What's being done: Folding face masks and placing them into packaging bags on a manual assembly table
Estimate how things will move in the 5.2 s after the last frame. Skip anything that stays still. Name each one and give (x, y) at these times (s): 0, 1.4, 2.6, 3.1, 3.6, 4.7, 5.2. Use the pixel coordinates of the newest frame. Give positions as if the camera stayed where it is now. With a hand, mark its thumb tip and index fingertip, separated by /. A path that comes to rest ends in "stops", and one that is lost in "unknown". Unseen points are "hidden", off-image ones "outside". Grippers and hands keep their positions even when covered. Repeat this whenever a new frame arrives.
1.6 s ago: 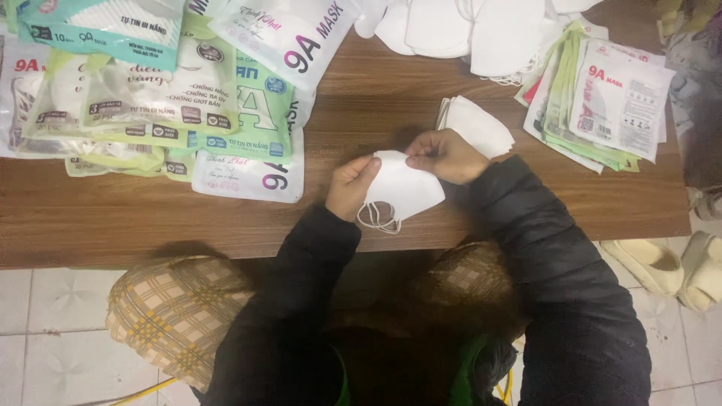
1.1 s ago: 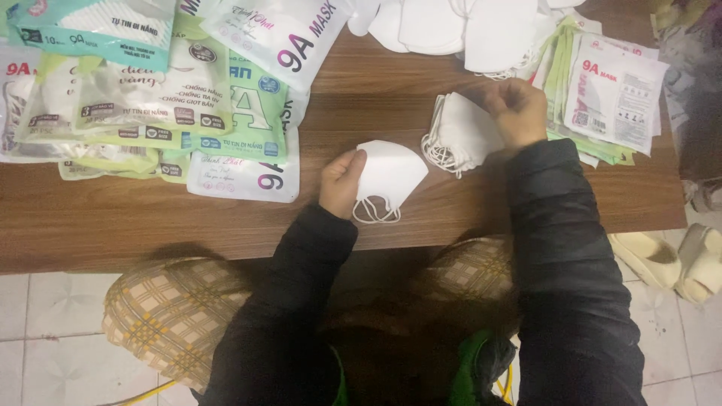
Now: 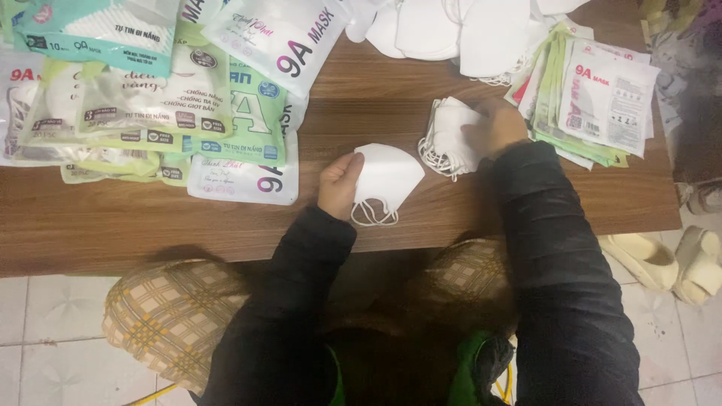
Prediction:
white folded face mask: (459, 132) (400, 181) (387, 171) (390, 171) (393, 169) (393, 168) (383, 169)
white folded face mask: hidden (458, 127) (458, 127) (457, 139) (491, 131) (477, 133) (452, 146)
right hand: (467, 127)/(475, 114) (399, 153)/(400, 155) (439, 131)/(458, 96) (436, 141)/(452, 111) (493, 138)/(472, 128) (461, 129)/(474, 98) (441, 117)/(438, 109)

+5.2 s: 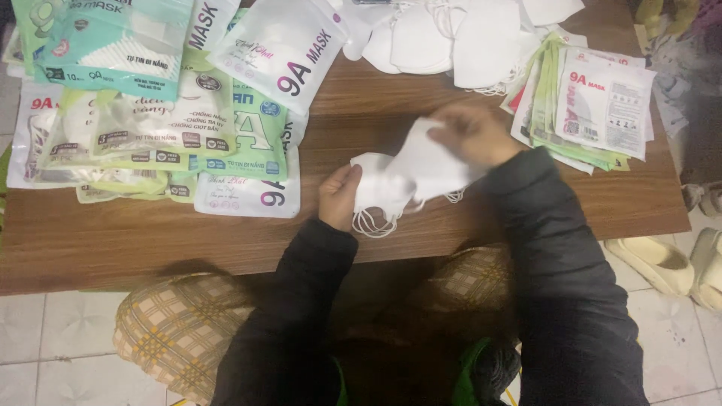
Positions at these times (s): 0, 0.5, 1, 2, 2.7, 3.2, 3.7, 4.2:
white folded face mask: (429, 164) (391, 187) (392, 190) (387, 183) hidden hidden hidden hidden
white folded face mask: hidden (465, 138) (465, 138) (456, 143) (406, 180) (396, 187) stops
right hand: (430, 133)/(428, 124) (384, 167)/(385, 158) (381, 168)/(383, 159) (446, 126)/(458, 108) (394, 161)/(396, 155) (382, 167)/(385, 162) (437, 125)/(438, 118) (446, 141)/(462, 121)

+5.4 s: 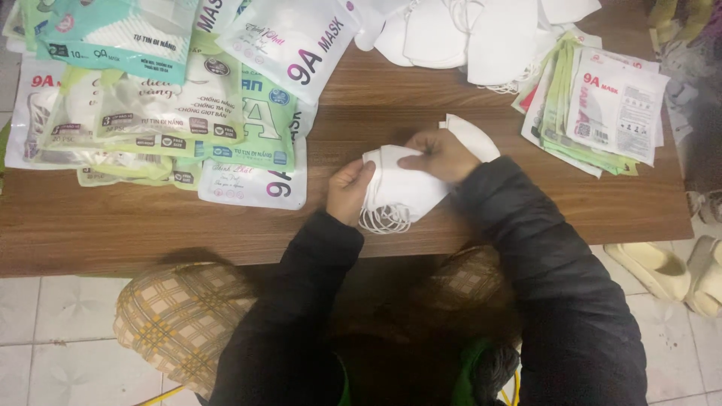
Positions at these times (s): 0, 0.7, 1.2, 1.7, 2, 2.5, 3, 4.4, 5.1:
white folded face mask: (411, 180) (400, 183) (400, 183) (398, 183) (396, 188) hidden hidden hidden hidden
white folded face mask: (475, 135) (475, 135) (461, 145) (462, 127) (441, 145) (415, 179) (408, 185) (400, 183) (400, 180)
white folded face mask: hidden hidden hidden hidden hidden (475, 141) (475, 141) (475, 141) (459, 149)
right hand: (400, 164)/(400, 158) (403, 146)/(405, 139) (450, 145)/(470, 127) (468, 102)/(475, 93) (450, 122)/(453, 102) (412, 154)/(407, 137) (399, 162)/(399, 152) (395, 148)/(397, 143) (461, 136)/(472, 120)

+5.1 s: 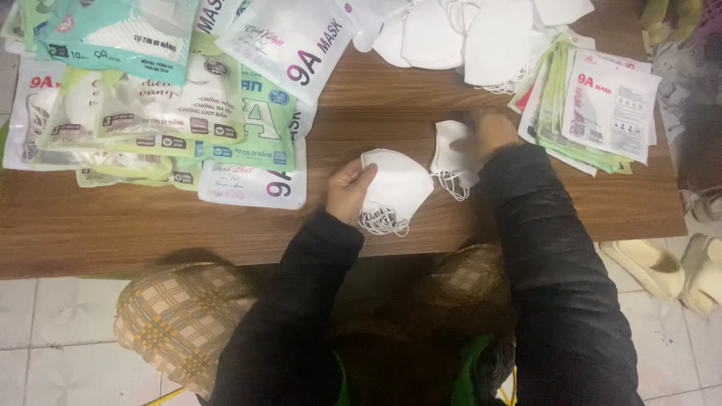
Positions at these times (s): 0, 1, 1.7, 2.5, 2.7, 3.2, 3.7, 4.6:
white folded face mask: (456, 151) (403, 182) (401, 182) (401, 183) (401, 183) (402, 183) (400, 182) hidden
white folded face mask: hidden (459, 145) (459, 145) (453, 152) (454, 149) (452, 147) (457, 115) (401, 186)
right hand: (458, 138)/(469, 122) (394, 166)/(398, 161) (447, 144)/(461, 121) (458, 136)/(463, 125) (464, 129)/(464, 120) (466, 124)/(469, 120) (480, 88)/(481, 87) (389, 161)/(391, 158)

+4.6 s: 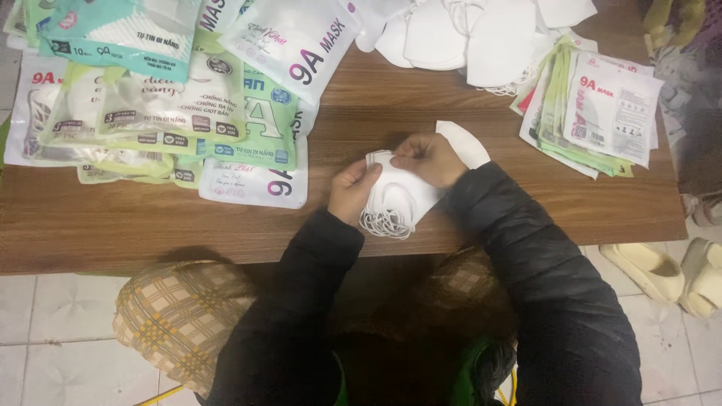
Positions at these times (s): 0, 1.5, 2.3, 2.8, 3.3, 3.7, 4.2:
stack of white folded masks: (399, 191) (386, 178) (370, 173) stops
left hand: (379, 165)/(379, 160) (369, 147)/(370, 142) (352, 141)/(389, 143) (349, 144)/(390, 141) (350, 145)/(381, 145) (352, 139)/(390, 136) (351, 139)/(384, 140)
right hand: (393, 162)/(394, 159) (380, 165)/(390, 161) (389, 164)/(379, 152) (387, 164)/(379, 145) (390, 162)/(382, 137) (391, 163)/(386, 154) (389, 159)/(382, 153)

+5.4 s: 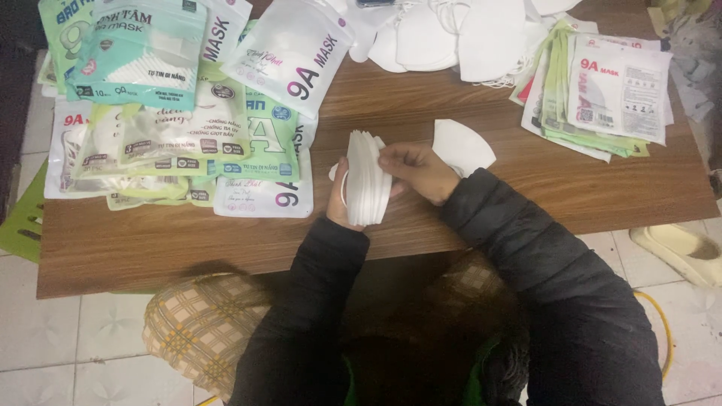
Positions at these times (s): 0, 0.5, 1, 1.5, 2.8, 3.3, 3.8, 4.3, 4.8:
right hand: (380, 162)/(374, 161) (382, 154)/(376, 163) (381, 155)/(376, 164) (377, 164)/(371, 158) (378, 165)/(376, 161) (380, 155)/(371, 150) (379, 165)/(373, 136) (374, 169)/(369, 152) (379, 165)/(369, 143)

